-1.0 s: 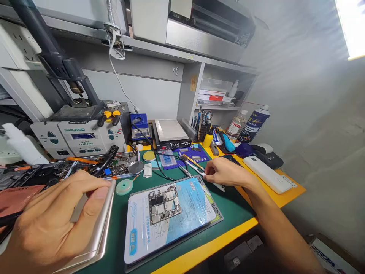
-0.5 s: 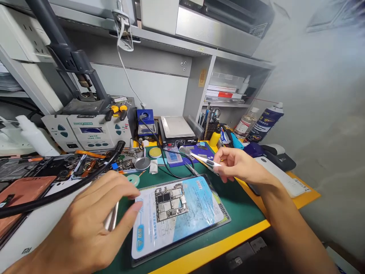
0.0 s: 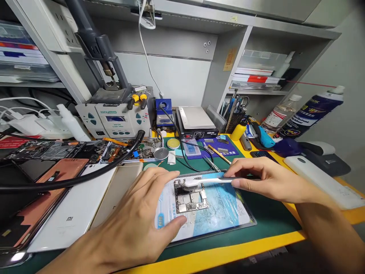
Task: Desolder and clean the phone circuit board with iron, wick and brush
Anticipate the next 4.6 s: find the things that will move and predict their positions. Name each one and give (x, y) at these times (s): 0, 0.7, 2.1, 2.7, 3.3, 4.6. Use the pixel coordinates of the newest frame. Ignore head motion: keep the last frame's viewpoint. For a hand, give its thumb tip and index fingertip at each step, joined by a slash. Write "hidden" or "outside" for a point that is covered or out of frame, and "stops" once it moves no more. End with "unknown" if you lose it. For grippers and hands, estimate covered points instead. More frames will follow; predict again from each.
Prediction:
white toothbrush with dark grip: (220, 180) (215, 185) (218, 189) (221, 183) (213, 184) (223, 186)
right hand: (229, 183)/(226, 182) (224, 189)/(223, 188) (230, 191)/(227, 191) (231, 186)/(230, 187) (224, 187)/(221, 188) (234, 188)/(232, 189)

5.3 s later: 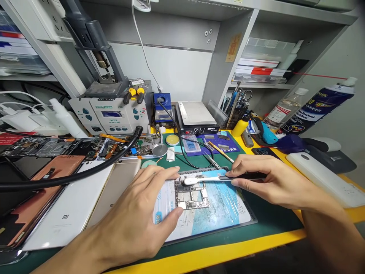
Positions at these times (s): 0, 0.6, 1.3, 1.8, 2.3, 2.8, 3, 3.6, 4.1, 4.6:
white toothbrush with dark grip: (221, 178) (211, 181) (208, 183) (210, 190) (217, 185) (229, 167) (231, 165) (218, 185) (215, 179) (216, 178)
right hand: (231, 181)/(230, 183) (223, 184)/(219, 186) (222, 188)/(213, 188) (226, 193)/(219, 196) (230, 188)/(225, 190) (238, 172)/(236, 172) (240, 170)/(235, 171) (226, 186)/(221, 187) (220, 181)/(216, 182) (222, 180)/(217, 181)

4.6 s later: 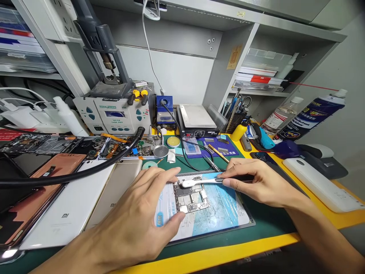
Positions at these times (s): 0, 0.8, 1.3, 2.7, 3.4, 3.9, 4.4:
white toothbrush with dark grip: (217, 180) (216, 182) (217, 186) (217, 188) (205, 189) (204, 182) (209, 182)
right hand: (222, 182)/(217, 183) (222, 182)/(217, 183) (224, 187)/(218, 187) (224, 189)/(218, 189) (214, 189)/(207, 188) (213, 183)/(205, 181) (217, 182)/(210, 181)

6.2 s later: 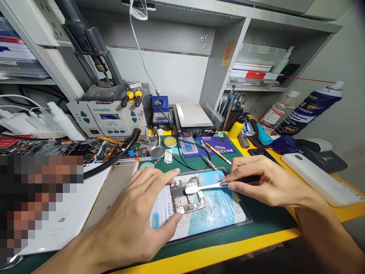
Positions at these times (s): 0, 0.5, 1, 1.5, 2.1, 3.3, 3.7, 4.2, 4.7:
white toothbrush with dark grip: (220, 185) (219, 186) (214, 178) (211, 179) (210, 179) (204, 180) (205, 182) (204, 181) (210, 180)
right hand: (228, 185)/(222, 188) (226, 185)/(222, 190) (219, 178)/(214, 180) (217, 179)/(211, 180) (215, 179)/(208, 180) (214, 182)/(205, 180) (215, 183)/(206, 184) (214, 183)/(207, 183) (220, 180)/(211, 180)

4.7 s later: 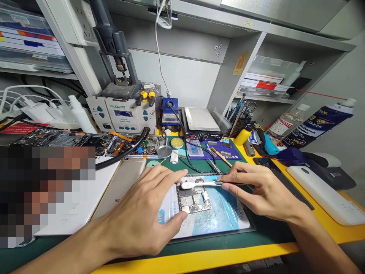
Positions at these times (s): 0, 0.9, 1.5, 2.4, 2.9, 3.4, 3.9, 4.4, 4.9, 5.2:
white toothbrush with dark grip: (216, 183) (213, 186) (211, 188) (225, 186) (212, 190) (211, 193) (220, 190) (235, 185) (240, 185) (236, 181)
right hand: (226, 184)/(216, 184) (221, 187)/(215, 188) (220, 189)/(212, 190) (232, 187)/(226, 190) (218, 192)/(214, 195) (219, 195)/(212, 196) (227, 192)/(220, 192) (239, 185)/(235, 187) (242, 185)/(239, 187) (240, 181)/(235, 182)

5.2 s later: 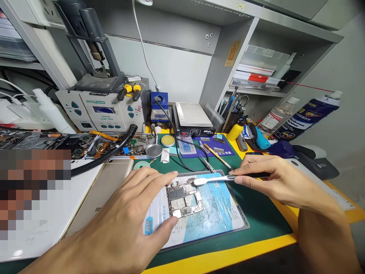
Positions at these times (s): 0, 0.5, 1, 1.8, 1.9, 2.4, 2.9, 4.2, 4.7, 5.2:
white toothbrush with dark grip: (229, 178) (225, 174) (215, 178) (209, 178) (208, 178) (202, 177) (202, 185) (226, 198) (236, 196) (234, 192)
left hand: (169, 209)/(178, 176) (169, 208)/(178, 176) (169, 209)/(178, 177) (170, 210)/(172, 173) (169, 209)/(172, 173) (169, 209)/(173, 173) (169, 207)/(173, 168) (168, 207)/(176, 173) (168, 207)/(176, 175) (167, 205)/(176, 178)
right hand: (233, 178)/(228, 179) (228, 174)/(222, 176) (219, 179)/(212, 179) (214, 180)/(209, 180) (213, 180)/(208, 180) (207, 180)/(201, 180) (212, 186)/(204, 186) (232, 201)/(231, 205) (242, 198)/(239, 202) (239, 195)/(237, 194)

